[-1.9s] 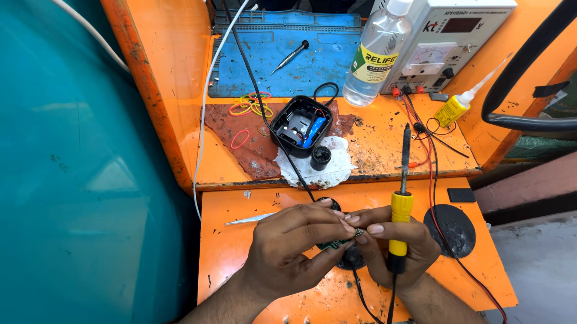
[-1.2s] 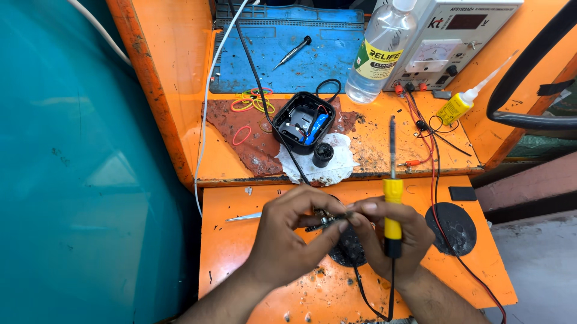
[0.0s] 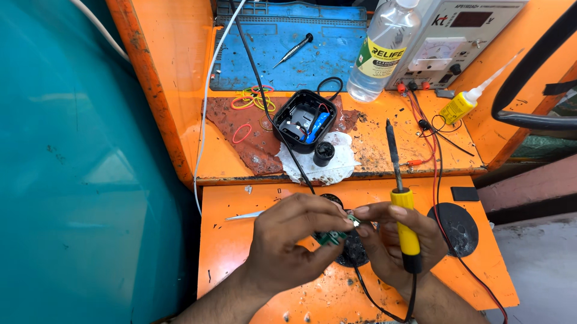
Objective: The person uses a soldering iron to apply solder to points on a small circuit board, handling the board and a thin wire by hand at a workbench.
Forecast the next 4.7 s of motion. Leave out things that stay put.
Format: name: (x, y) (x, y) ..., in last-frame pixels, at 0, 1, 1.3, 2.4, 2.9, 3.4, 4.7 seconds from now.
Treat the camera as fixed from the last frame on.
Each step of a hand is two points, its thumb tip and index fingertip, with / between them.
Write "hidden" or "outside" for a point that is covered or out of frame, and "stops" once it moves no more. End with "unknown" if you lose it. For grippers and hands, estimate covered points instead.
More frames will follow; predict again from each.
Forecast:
yellow soldering iron: (402, 200) (398, 203) (398, 203) (373, 230) (369, 231) (368, 230) (386, 238)
small green circuit board: (332, 234) (347, 254) (345, 253) (299, 184) (299, 185) (307, 187) (279, 224)
tiny metal connector: (356, 222) (361, 233) (360, 232) (313, 174) (312, 174) (313, 175) hidden
left hand: (339, 239)/(344, 223) (351, 256)/(352, 246) (351, 251)/(349, 246) (309, 188)/(306, 172) (309, 189)/(306, 174) (301, 184)/(305, 174) (313, 268)/(316, 257)
right hand: (364, 227)/(397, 208) (366, 233)/(388, 217) (365, 234)/(390, 216) (378, 232)/(376, 211) (368, 233)/(371, 215) (367, 234)/(368, 217) (388, 242)/(398, 221)

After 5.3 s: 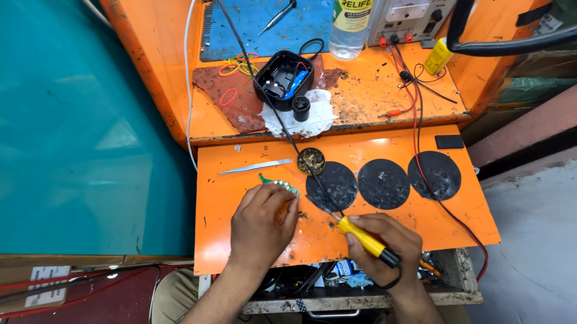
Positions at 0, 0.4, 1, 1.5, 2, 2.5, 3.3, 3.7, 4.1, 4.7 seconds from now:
yellow soldering iron: (349, 227) (347, 219) (337, 226) (336, 224) (336, 224) (338, 225) (380, 173) (380, 92) stops
left hand: (296, 203)/(289, 198) (299, 197)/(292, 193) (286, 208)/(281, 202) (287, 208)/(281, 201) (286, 209)/(281, 201) (287, 209)/(281, 202) (284, 223)/(280, 215) (281, 221)/(277, 216) (270, 210)/(270, 203) (297, 155)/(290, 144)
right hand: (349, 235)/(355, 218) (346, 225)/(350, 206) (340, 231)/(340, 213) (338, 230)/(340, 212) (338, 232)/(339, 212) (340, 231)/(343, 212) (374, 196)/(379, 181) (389, 119)/(372, 92) (407, 141)/(391, 110) (304, 166)/(300, 148)

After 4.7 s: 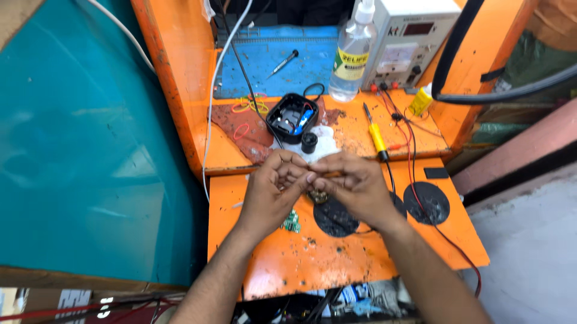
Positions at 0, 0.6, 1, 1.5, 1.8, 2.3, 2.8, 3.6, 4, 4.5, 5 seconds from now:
metal tweezers: (239, 205) (239, 205) (239, 205) (239, 205) (239, 205) (239, 205) (239, 205) (239, 205) (251, 183) (271, 143) (273, 158)
tiny metal connector: hidden (313, 181) (312, 181) (312, 181) (312, 182) (312, 184) (312, 183) (281, 172) (265, 167) (264, 170) (263, 174)
left hand: (312, 177)/(306, 167) (306, 190)/(303, 183) (308, 191)/(305, 184) (307, 192)/(307, 185) (306, 192)/(306, 185) (306, 192)/(306, 185) (307, 192)/(307, 186) (271, 168)/(273, 165) (256, 171)/(252, 158) (250, 176)/(241, 158) (255, 177)/(246, 164)
right hand: (317, 187)/(313, 171) (317, 184)/(317, 174) (315, 184)/(317, 177) (315, 183)/(317, 178) (316, 184)/(317, 180) (317, 185)/(317, 181) (318, 185)/(318, 180) (304, 182)/(307, 162) (265, 191)/(264, 188) (293, 154)/(292, 144) (282, 169)/(281, 163)

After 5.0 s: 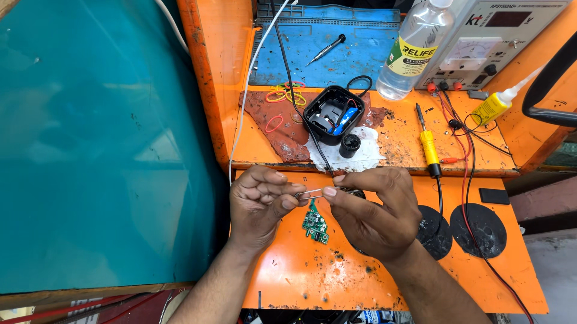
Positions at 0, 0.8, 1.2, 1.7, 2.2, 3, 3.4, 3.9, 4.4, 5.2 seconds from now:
left hand: (290, 198)/(281, 180) (301, 205)/(293, 187) (304, 199)/(300, 194) (303, 198)/(298, 194) (302, 198)/(299, 192) (298, 198)/(296, 191) (296, 185)/(291, 180) (310, 194)/(311, 182) (310, 194)/(313, 184) (301, 189)/(302, 180)
right hand: (326, 196)/(329, 193) (337, 196)/(335, 193) (339, 195)/(334, 194) (336, 195)/(334, 198) (337, 193)/(334, 193) (332, 196)/(335, 189) (325, 193)/(325, 170) (324, 194)/(323, 179) (327, 194)/(324, 177) (336, 193)/(335, 175)

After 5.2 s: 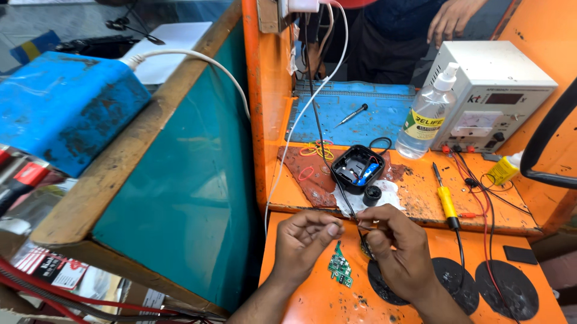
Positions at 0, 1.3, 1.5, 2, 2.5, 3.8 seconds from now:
metal tweezers: (362, 225) (353, 229) (352, 231) (347, 233) (347, 233) (349, 240)
tiny metal connector: hidden (340, 230) (341, 233) (339, 233) (338, 233) (335, 242)
left hand: (334, 230)/(335, 224) (336, 236)/(334, 230) (337, 238)/(335, 231) (333, 239)/(331, 234) (332, 238)/(329, 235) (336, 247)/(328, 245)
right hand: (364, 233)/(363, 219) (357, 231)/(363, 225) (357, 233)/(362, 227) (353, 235)/(360, 228) (354, 234)/(359, 227) (351, 241)/(361, 236)

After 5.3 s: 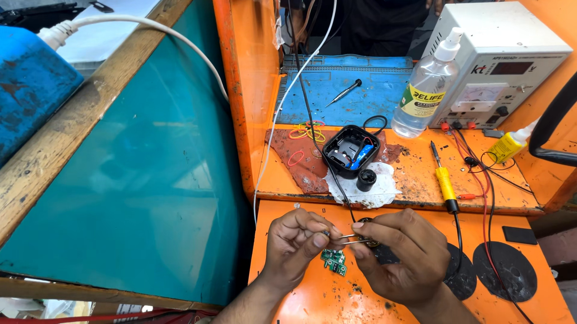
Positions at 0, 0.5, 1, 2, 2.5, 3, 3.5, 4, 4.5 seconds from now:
small green circuit board: (334, 259) (334, 259) (334, 259) (334, 259) (334, 259) (334, 259) (341, 277) (343, 250) (341, 228)
metal tweezers: (355, 238) (358, 256) (364, 249) (367, 252) (369, 258) (370, 231) (387, 243) (396, 252) (404, 243)
tiny metal connector: (325, 233) (333, 238) (333, 234) (339, 238) (337, 232) (339, 230) hidden hidden hidden
left hand: (320, 236)/(320, 232) (325, 241)/(332, 237) (325, 239)/(330, 234) (336, 245)/(332, 236) (334, 238)/(330, 230) (331, 237)/(330, 226) (338, 292)/(349, 278) (353, 264)/(350, 245) (354, 236)/(355, 213)
right hand: (352, 239)/(363, 228) (341, 247)/(343, 230) (343, 244)/(346, 229) (343, 241)/(347, 231) (343, 234)/(347, 226) (349, 234)/(348, 227) (360, 230)/(367, 225) (370, 246)/(369, 235) (381, 233)/(378, 223)

